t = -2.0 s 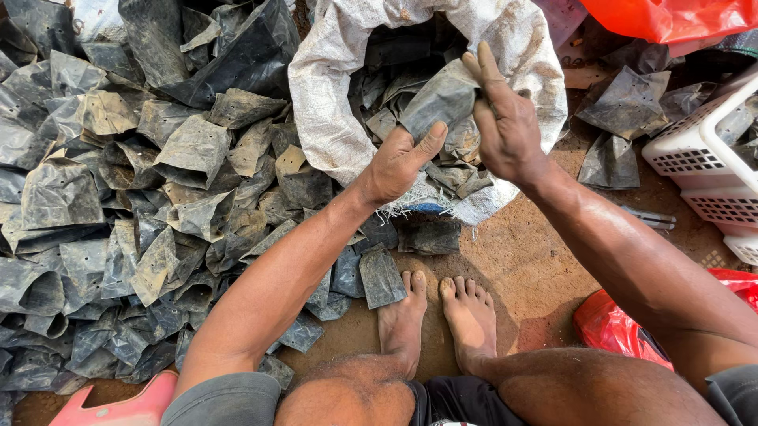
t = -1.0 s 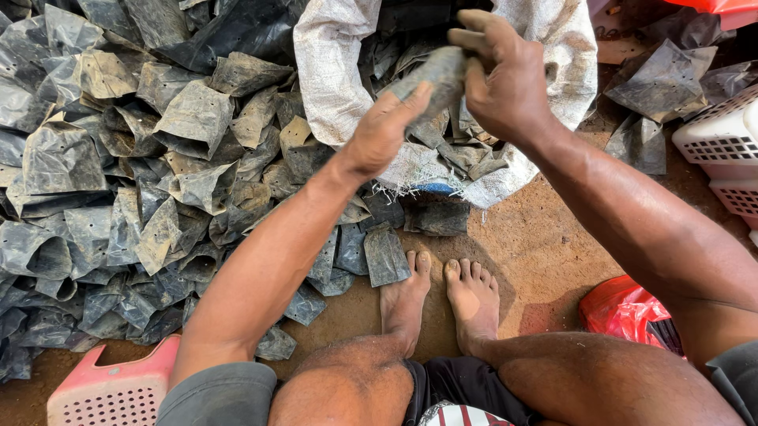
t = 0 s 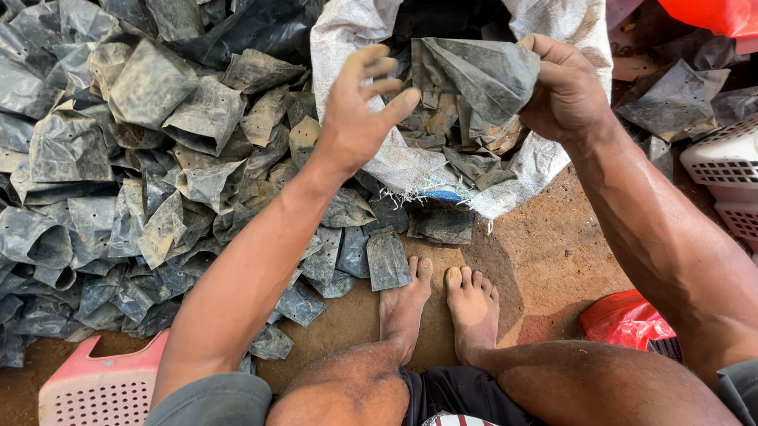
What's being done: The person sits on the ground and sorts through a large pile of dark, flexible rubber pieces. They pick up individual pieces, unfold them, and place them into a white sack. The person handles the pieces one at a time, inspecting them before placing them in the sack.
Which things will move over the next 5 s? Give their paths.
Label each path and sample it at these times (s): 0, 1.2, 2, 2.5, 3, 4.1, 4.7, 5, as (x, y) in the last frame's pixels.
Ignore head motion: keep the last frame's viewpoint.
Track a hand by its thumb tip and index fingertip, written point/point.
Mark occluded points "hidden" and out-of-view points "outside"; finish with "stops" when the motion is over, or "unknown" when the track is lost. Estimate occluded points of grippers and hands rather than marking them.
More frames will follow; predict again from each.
mud-streaked gray planting bag: (480, 76) (527, 80) (500, 75) (498, 67) (493, 68) (463, 72) (358, 101) (377, 92)
left hand: (409, 89)/(385, 51) (454, 74)/(444, 48) (485, 83)/(469, 59) (462, 81)/(469, 76) (472, 67)/(465, 70) (439, 85)/(444, 64) (322, 96)/(323, 74) (330, 104)/(318, 78)
right hand: (522, 59)/(520, 67) (557, 75)/(551, 70) (522, 63)/(533, 34) (542, 63)/(525, 54) (514, 82)/(518, 54) (497, 54)/(492, 54) (407, 98)/(404, 84) (432, 62)/(435, 64)

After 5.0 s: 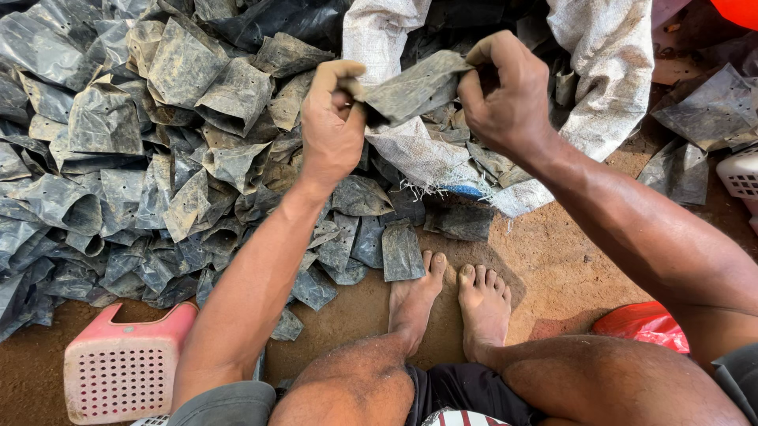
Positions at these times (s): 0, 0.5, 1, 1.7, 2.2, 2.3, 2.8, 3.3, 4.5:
mud-streaked gray planting bag: (415, 88) (434, 71) (439, 83) (388, 92) (370, 90) (374, 93) (272, 48) hidden (228, 51)
flat dark planting bag: hidden hidden hidden hidden hidden hidden hidden (459, 48) (481, 51)
left hand: (368, 97)/(359, 71) (412, 115)/(399, 113) (421, 108)/(449, 109) (410, 131)/(411, 88) (393, 127)/(387, 86) (389, 130)/(389, 96) (246, 59)/(281, 44) (164, 57)/(148, 59) (422, 43)/(435, 47)
right hand: (473, 61)/(475, 64) (494, 62)/(497, 64) (491, 64)/(483, 40) (440, 69)/(427, 50) (421, 51)/(420, 56) (413, 58)/(417, 61) (453, 25)/(446, 23) (475, 46)/(483, 37) (539, 78)/(528, 60)

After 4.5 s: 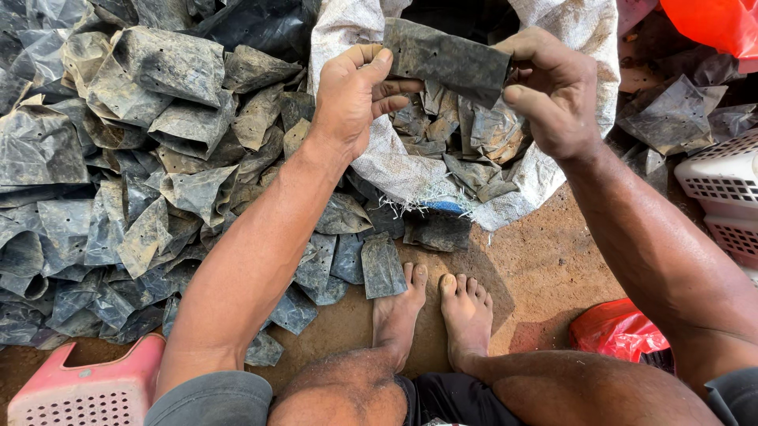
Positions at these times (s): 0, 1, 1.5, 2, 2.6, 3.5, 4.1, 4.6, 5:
flat dark planting bag: (448, 62) (500, 70) (601, 52) hidden hidden hidden hidden hidden hidden
crumpled gray planting bag: (494, 127) (494, 127) (494, 127) (494, 127) (496, 130) (475, 86) (490, 86) (478, 85) (435, 62)
left hand: (388, 53)/(400, 57) (459, 70)/(463, 45) (497, 100)/(489, 83) (449, 114)/(443, 106) (487, 114)/(483, 91) (463, 136)/(449, 128) (463, 121)/(438, 163) (466, 134)/(458, 150) (419, 119)/(405, 137)
right hand: (506, 90)/(494, 71) (545, 77)/(550, 84) (632, 55)/(618, 42) unknown

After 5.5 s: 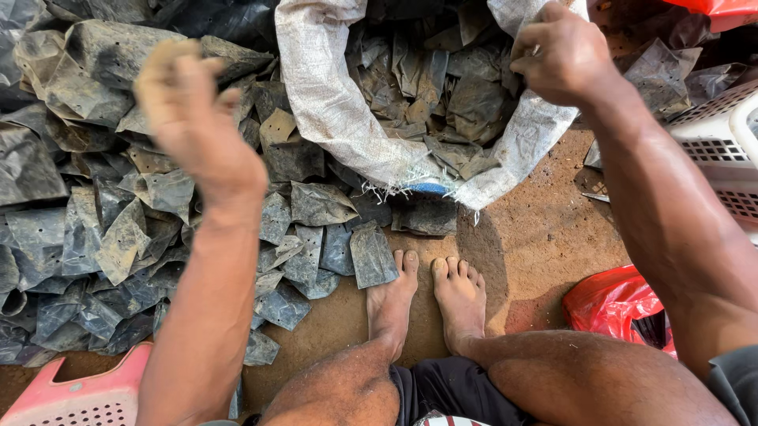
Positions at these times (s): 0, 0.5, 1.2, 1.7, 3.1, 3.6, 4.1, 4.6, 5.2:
dark gray perforated planting bag: hidden (527, 65) (529, 62) (523, 56) (464, 101) (480, 74) (499, 44) (471, 57) (483, 54)
left hand: (193, 69)/(181, 54) (476, 111)/(469, 78) (451, 96)/(437, 61) (445, 91)/(434, 62) (441, 97)/(437, 68) (437, 93)/(440, 92) (464, 89)/(478, 89) (464, 97)/(436, 118) (434, 86)/(449, 96)
right hand: (517, 56)/(518, 60) (570, 36)/(560, 31) (585, 0)/(565, 22) (571, 26)/(572, 35) (476, 107)/(488, 98) (498, 90)/(500, 72) (480, 101)/(489, 104) (519, 37)/(527, 41) (535, 29)/(537, 30)

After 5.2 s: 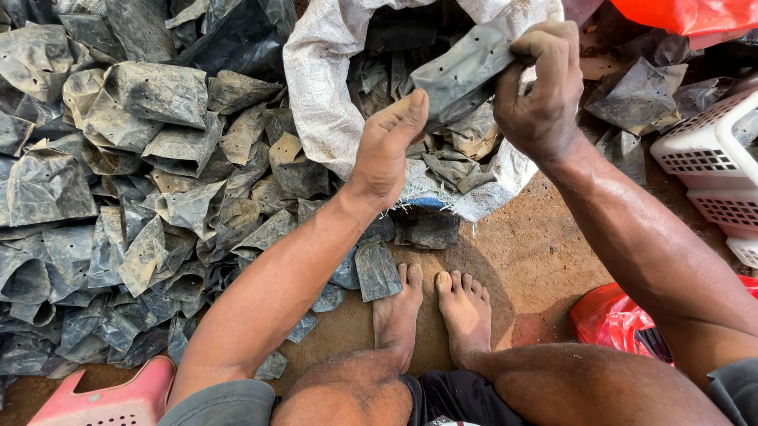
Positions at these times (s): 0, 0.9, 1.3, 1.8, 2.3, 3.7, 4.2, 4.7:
dark gray perforated planting bag: (464, 73) (426, 81) (334, 69) (48, 122) stops
dusty gray-green planting bag: hidden hidden hidden hidden (458, 72) (472, 82) (458, 85) (442, 94)
left hand: (423, 103)/(439, 111) (422, 123)/(425, 122) (296, 93)/(320, 70) (230, 99)/(209, 86) (406, 97)/(398, 83) (434, 120)/(419, 121) (421, 103)/(402, 83) (418, 142)/(401, 145)
right hand: (518, 49)/(519, 50) (484, 47)/(482, 50) (480, 63)/(473, 51) (464, 48)/(469, 57) (525, 81)/(525, 88) (539, 77)/(543, 81) (522, 82)/(517, 83) (521, 93)/(505, 71)

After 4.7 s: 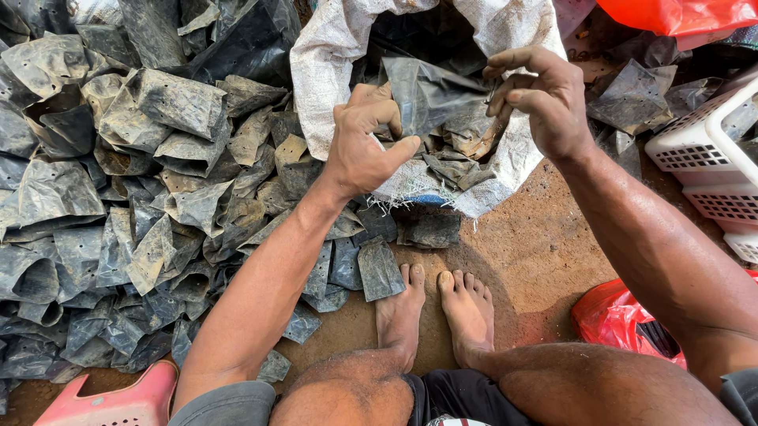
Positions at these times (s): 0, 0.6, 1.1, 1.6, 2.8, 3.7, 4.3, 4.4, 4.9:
dusty gray-green planting bag: (434, 95) (455, 98) (453, 98) (431, 111) (465, 113) (88, 222) (99, 229) stops
folded black planting bag: hidden (396, 61) (396, 61) (396, 61) (396, 61) (396, 67) (457, 95) (450, 100) (451, 104)
left hand: (411, 141)/(394, 145) (436, 146)/(434, 130) (465, 154)/(443, 108) (446, 135)/(453, 114) (438, 125)/(422, 86) (335, 143)/(313, 106) (417, 103)/(395, 85) (411, 101)/(400, 98) (404, 98)/(406, 105)
right hand: (509, 92)/(494, 72) (497, 80)/(492, 88) (493, 83)/(488, 88) (482, 93)/(485, 97) (474, 94)/(456, 98) (422, 79)/(428, 67) (499, 102)/(499, 101) (498, 107)/(497, 108) (502, 102)/(502, 102)

